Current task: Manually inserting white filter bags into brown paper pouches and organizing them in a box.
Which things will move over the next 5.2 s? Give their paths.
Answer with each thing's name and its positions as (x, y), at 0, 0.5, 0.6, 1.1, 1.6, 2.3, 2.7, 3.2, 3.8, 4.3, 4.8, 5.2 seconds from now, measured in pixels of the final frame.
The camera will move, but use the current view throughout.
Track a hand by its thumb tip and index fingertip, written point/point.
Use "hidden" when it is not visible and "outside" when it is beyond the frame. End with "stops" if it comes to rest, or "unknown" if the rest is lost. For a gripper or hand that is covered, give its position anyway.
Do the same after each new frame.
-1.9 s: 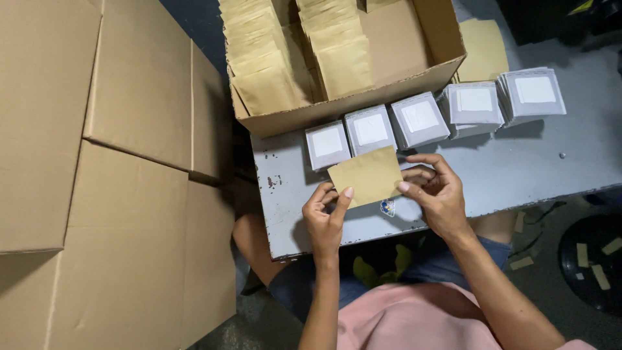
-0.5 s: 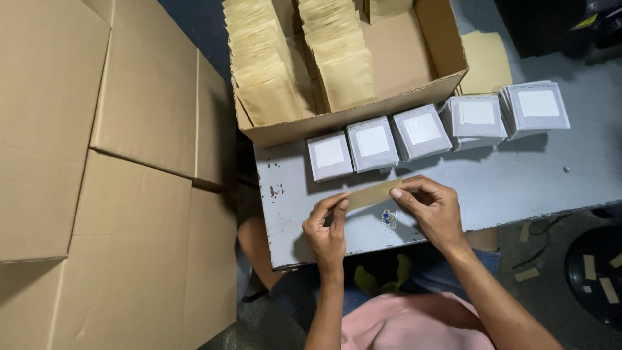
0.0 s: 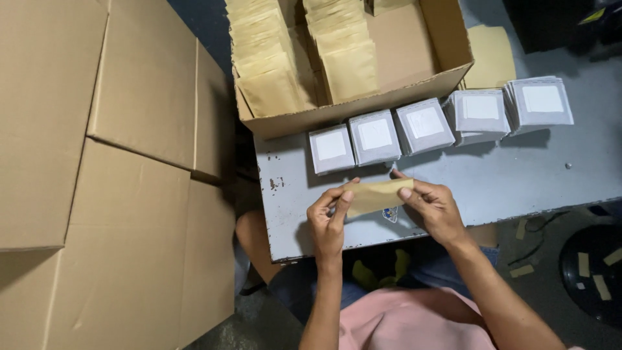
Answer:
brown paper pouch: (377, 196) (393, 185) (383, 197) (375, 202) (342, 210) (278, 204) (272, 205) (276, 204) (299, 207) (307, 210) (321, 209) (325, 206)
white filter bag: (331, 148) (331, 148) (331, 148) (331, 148) (331, 148) (331, 148) (328, 143) (357, 156) (385, 193) (367, 204) (368, 203) hidden
left hand: (352, 190)/(358, 190) (360, 200)/(357, 194) (359, 200)/(357, 194) (346, 203)/(347, 196) (336, 237)/(306, 185) (269, 213)/(254, 194) (263, 213)/(249, 194) (269, 211)/(250, 194) (294, 212)/(272, 197) (304, 218)/(284, 199) (324, 216)/(291, 199) (331, 211)/(298, 196)
right hand: (400, 189)/(388, 191) (429, 181)/(412, 183) (415, 187)/(394, 195) (398, 219)/(386, 205) (367, 283)/(352, 212) (332, 181)/(322, 173) (314, 179)/(299, 166) (366, 162)/(358, 149) (370, 203)/(379, 198) (358, 213)/(362, 209) (359, 211)/(364, 204) (360, 209)/(364, 201)

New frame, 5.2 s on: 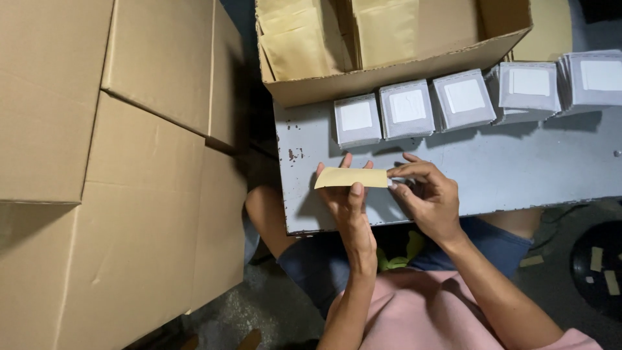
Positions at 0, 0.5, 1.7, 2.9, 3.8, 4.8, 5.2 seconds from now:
brown paper pouch: (352, 178) (357, 184) (473, 104) outside outside outside outside
brown paper pouch: (548, 30) (548, 30) (548, 30) (548, 30) (548, 30) (547, 14) (545, 14)
left hand: (361, 183)/(322, 166) (346, 193)/(332, 168) (481, 75)/(478, 76) outside outside (377, 120)/(375, 112) (353, 168)/(353, 162)
right hand: (390, 184)/(395, 175) (385, 192)/(407, 158) (535, 105)/(539, 78) outside outside (532, 36)/outside (531, 33)/outside

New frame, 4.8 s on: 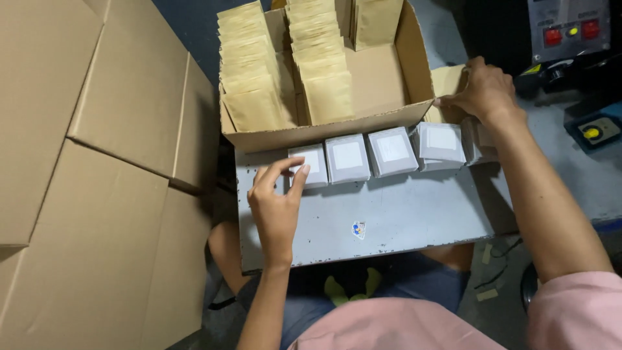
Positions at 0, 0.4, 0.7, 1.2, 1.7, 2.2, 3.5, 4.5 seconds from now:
brown paper pouch: (449, 87) (448, 88) (446, 89) (446, 82) (477, 50) (384, 172) (328, 216) (328, 220)
left hand: (305, 168)/(303, 162) (292, 207)/(293, 202) (292, 217)/(292, 212) (296, 224)/(296, 218) (297, 225)/(296, 219) (318, 225)/(308, 217) (293, 228)/(279, 202) (303, 226)/(269, 197)
right hand: (435, 104)/(471, 68) (435, 101)/(472, 67) (435, 101)/(470, 63) (431, 101)/(467, 74) (484, 53)/(501, 44) (384, 185)/(411, 171) (358, 214)/(352, 214) (356, 216)/(353, 219)

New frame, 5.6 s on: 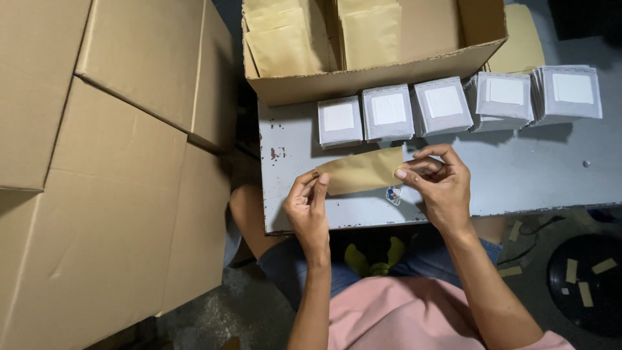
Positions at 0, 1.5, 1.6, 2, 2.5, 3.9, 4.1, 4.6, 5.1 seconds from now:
brown paper pouch: (361, 171) (367, 179) (371, 176) (365, 178) (382, 171) (276, 169) (278, 171) (266, 176) (266, 176)
white filter bag: (339, 120) (339, 120) (339, 120) (339, 120) (339, 120) (339, 120) (339, 120) (336, 119) (354, 119)
left hand: (323, 176)/(324, 172) (320, 178)/(328, 178) (324, 178)/(328, 176) (323, 178)/(326, 177) (343, 186)/(336, 175) (292, 169)/(241, 171) (303, 174)/(239, 173) (285, 180)/(233, 177) (278, 181)/(235, 175)
right hand: (397, 172)/(415, 155) (401, 170)/(387, 178) (403, 168)/(388, 176) (398, 170)/(382, 174) (413, 170)/(400, 171) (425, 169)/(417, 169) (400, 165)/(400, 159) (333, 151)/(327, 137) (350, 128)/(343, 122)

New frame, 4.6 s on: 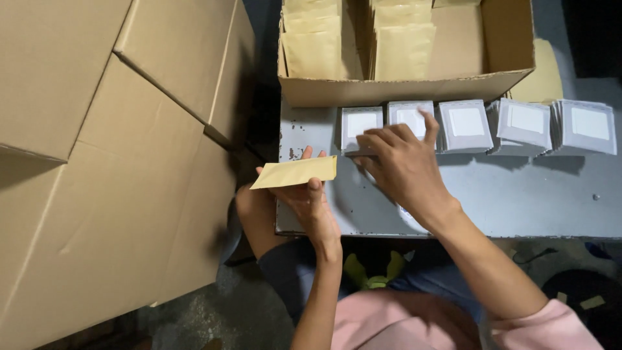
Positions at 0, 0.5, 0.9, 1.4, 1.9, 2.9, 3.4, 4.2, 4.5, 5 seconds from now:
brown paper pouch: (295, 173) (295, 173) (310, 173) (333, 181) (344, 187) (355, 189) (419, 184) (355, 184) (368, 187) (416, 195)
white filter bag: (362, 127) (379, 129) (416, 177) (402, 197) (395, 198) hidden hidden hidden hidden hidden
left hand: (317, 178)/(259, 171) (310, 179)/(261, 169) (329, 178)/(275, 164) (350, 187)/(297, 170) (369, 196)/(305, 177) (380, 199)/(320, 178) (360, 204)/(369, 172) (331, 177)/(344, 187) (343, 182)/(349, 197) (401, 221)/(387, 203)
right hand: (363, 157)/(360, 142) (385, 136)/(380, 129) (416, 189)/(424, 168) (398, 202)/(411, 197) (394, 201)/(401, 198) (398, 204)/(397, 194) (439, 187)/(439, 181) (389, 203)/(390, 214) (423, 182)/(397, 180) (431, 186)/(429, 184)

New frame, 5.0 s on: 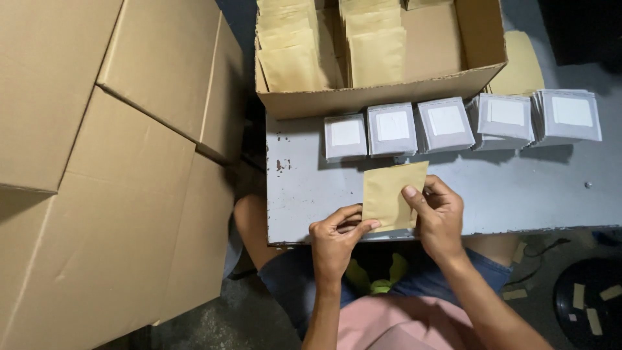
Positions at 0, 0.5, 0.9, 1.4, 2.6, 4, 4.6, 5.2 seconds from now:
brown paper pouch: (394, 196) (470, 134) outside outside outside outside stops
brown paper pouch: (520, 64) (520, 64) (520, 64) (520, 64) (520, 64) (574, 5) (415, 159) (394, 171)
left hand: (381, 224)/(366, 207) (416, 143)/(415, 140) outside outside outside (416, 161)/(410, 135) (387, 170)/(386, 181) (370, 178)/(370, 186)
right hand: (407, 187)/(405, 185) (478, 139)/(477, 143) outside outside outside (599, 11)/(616, 1) (458, 161)/(461, 147) (444, 179)/(441, 157)

